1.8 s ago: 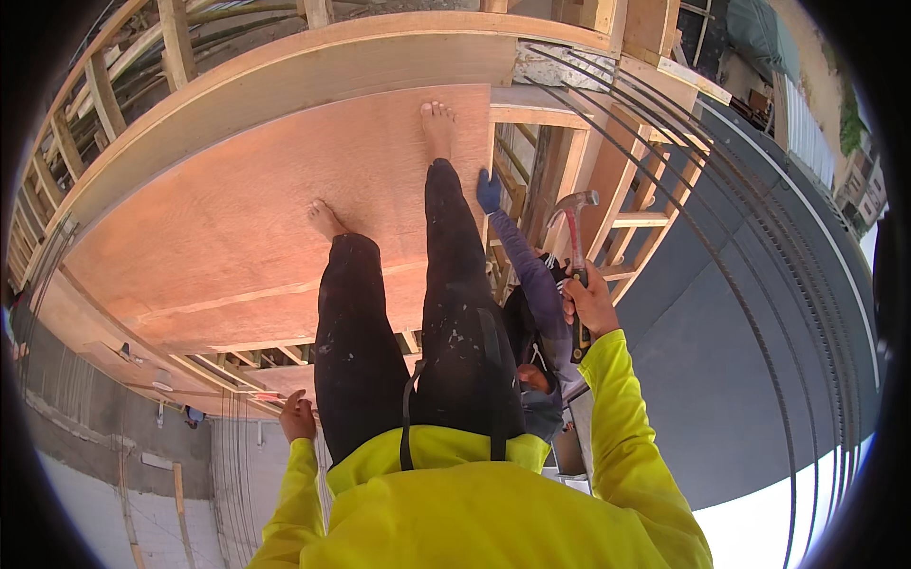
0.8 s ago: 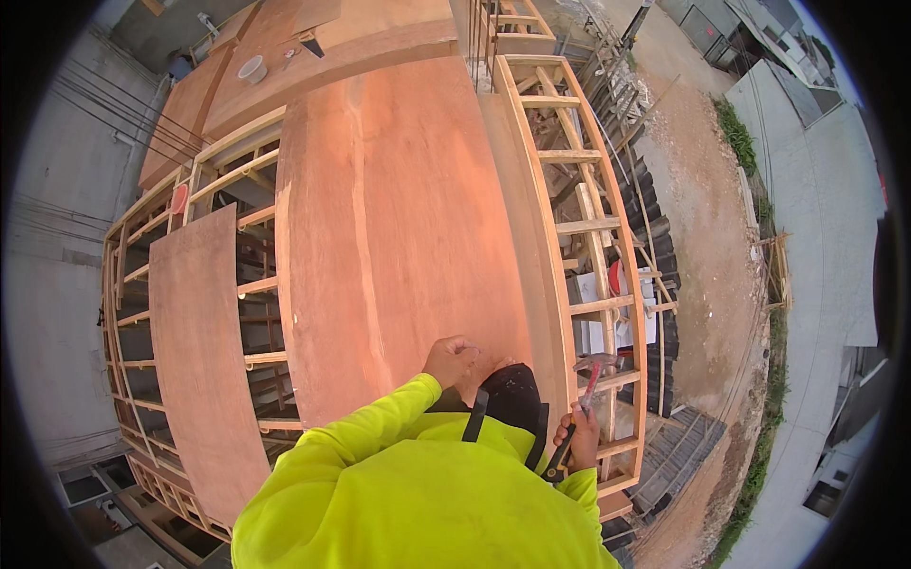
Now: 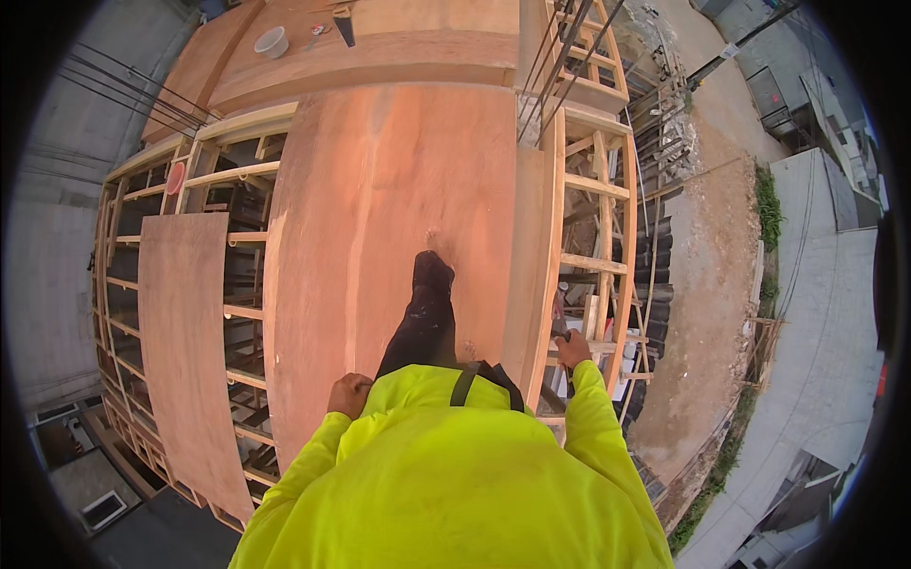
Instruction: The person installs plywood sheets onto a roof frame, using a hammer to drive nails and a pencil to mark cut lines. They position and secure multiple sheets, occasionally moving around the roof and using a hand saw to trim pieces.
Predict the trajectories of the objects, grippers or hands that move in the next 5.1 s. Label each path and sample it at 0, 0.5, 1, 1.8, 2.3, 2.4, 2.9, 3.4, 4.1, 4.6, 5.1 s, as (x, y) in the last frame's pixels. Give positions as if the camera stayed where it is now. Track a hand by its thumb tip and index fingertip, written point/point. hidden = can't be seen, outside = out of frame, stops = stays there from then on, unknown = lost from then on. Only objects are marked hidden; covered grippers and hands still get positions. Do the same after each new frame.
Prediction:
claw hammer with red and black handle: (564, 330) (554, 194) (531, 106) (526, 131) (529, 73) (521, 55) (488, 15) outside outside (319, 57) (317, 98)
left hand: (366, 388)/(369, 384) (332, 251)/(335, 255) (397, 208)/(395, 215) (377, 138)/(378, 142) (425, 89)/(427, 90) (448, 56)/(451, 53) (445, 19)/(452, 19) (369, 16)/(377, 17) (309, 37)/(310, 47) (305, 63)/(308, 69) (293, 79)/(297, 85)
right hand: (556, 338)/(562, 340) (546, 190)/(549, 194) (522, 97)/(525, 100) (518, 118)/(520, 121) (515, 50)/(517, 50) (507, 32)/(508, 33) outside/(479, 0) outside outside (313, 59)/(315, 59) (311, 103)/(313, 101)

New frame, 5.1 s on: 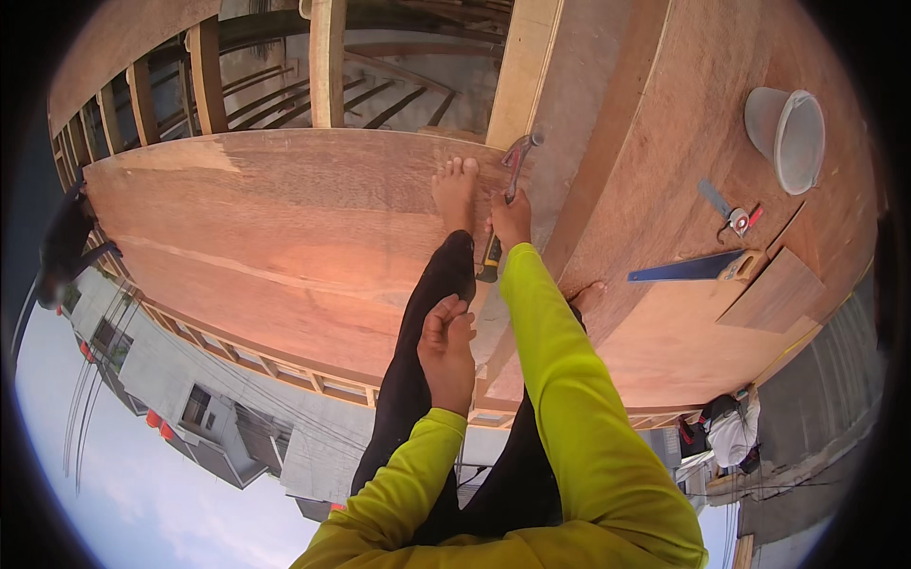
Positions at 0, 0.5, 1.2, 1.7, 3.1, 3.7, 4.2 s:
claw hammer with red and black handle: (508, 199) (518, 199) (795, 469) (811, 355) (781, 201) stops
large plywood sheet: (249, 242) (249, 242) (249, 242) (249, 242) (294, 260) (230, 371) (252, 537)
left hand: (463, 315)/(457, 296) (442, 293)/(435, 279) (683, 367)/(711, 307) (799, 322)/(793, 319) (490, 365)/(483, 363) (482, 387)/(442, 387) (426, 490)/(390, 492)
right hand: (493, 193)/(498, 196) (508, 188)/(510, 193) (786, 462)/(784, 458) (806, 351)/(806, 347) (528, 158)/(535, 151) (489, 366)/(494, 331) unknown

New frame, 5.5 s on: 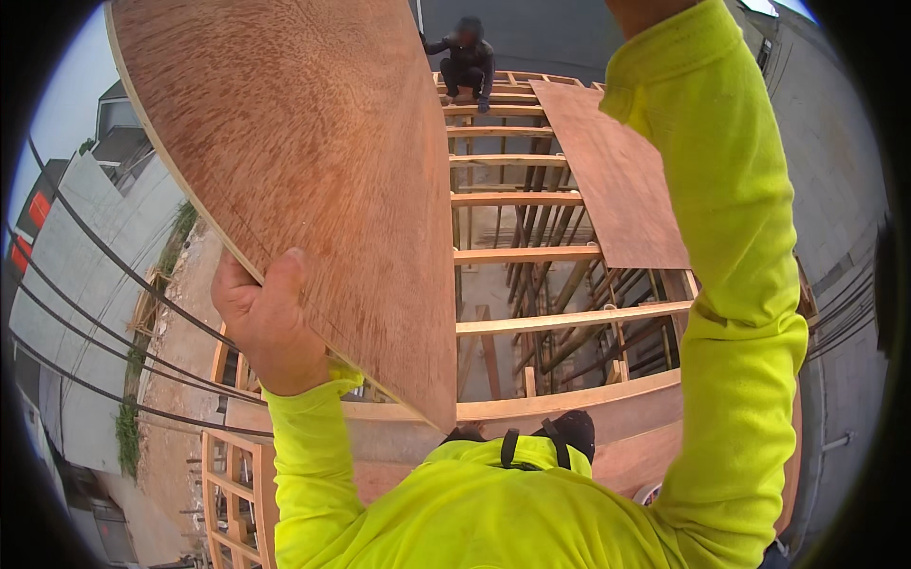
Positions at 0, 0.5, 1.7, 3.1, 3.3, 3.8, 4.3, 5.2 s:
large plywood sheet: (342, 142) (318, 188) (419, 257) (384, 325) (534, 282) stops
hand saw with wooden handle: (521, 552) (521, 552) (521, 552) (521, 552) (521, 552) (521, 552) (521, 552) outside
left hand: (271, 266)/(247, 213) (180, 215)/(171, 211) (310, 360)/(309, 349) (340, 425)/(333, 434) (329, 412)/(324, 416) (361, 367)/(362, 363) (327, 363)/(329, 360) (284, 362)/(287, 362)
right hand: outside (511, 385)/(510, 397) (626, 325)/(633, 342) (480, 437)/(479, 440) (499, 468)/(504, 468) outside outside outside

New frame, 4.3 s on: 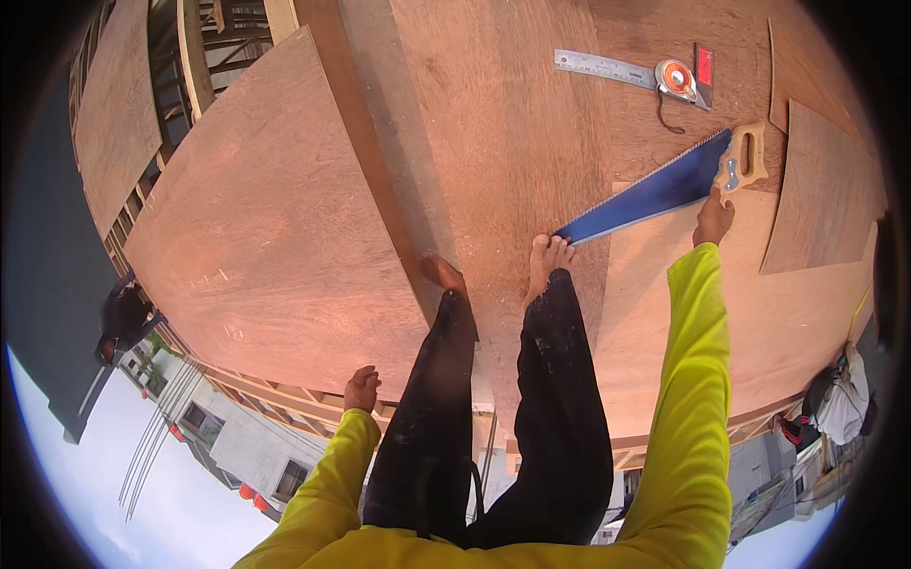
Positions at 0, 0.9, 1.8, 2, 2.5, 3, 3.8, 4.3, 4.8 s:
hand saw with wooden handle: (676, 182) (722, 220) (451, 359) (400, 276) (312, 152) (344, 125) (347, 133) (337, 127) (329, 100)
left hand: (372, 376)/(372, 366) (386, 415)/(387, 408) (355, 397)/(387, 382) (347, 370)/(387, 383) (264, 287)/(305, 297) (291, 71)/(270, 58) unknown
right hand: (713, 187)/(720, 202) (827, 219)/(826, 205) (507, 416)/(508, 410) (383, 402)/(372, 391) (217, 402)/(241, 338) (282, 218)/(294, 204) (309, 207)/(314, 193) (304, 197)/(312, 180) (286, 176)/(296, 156)

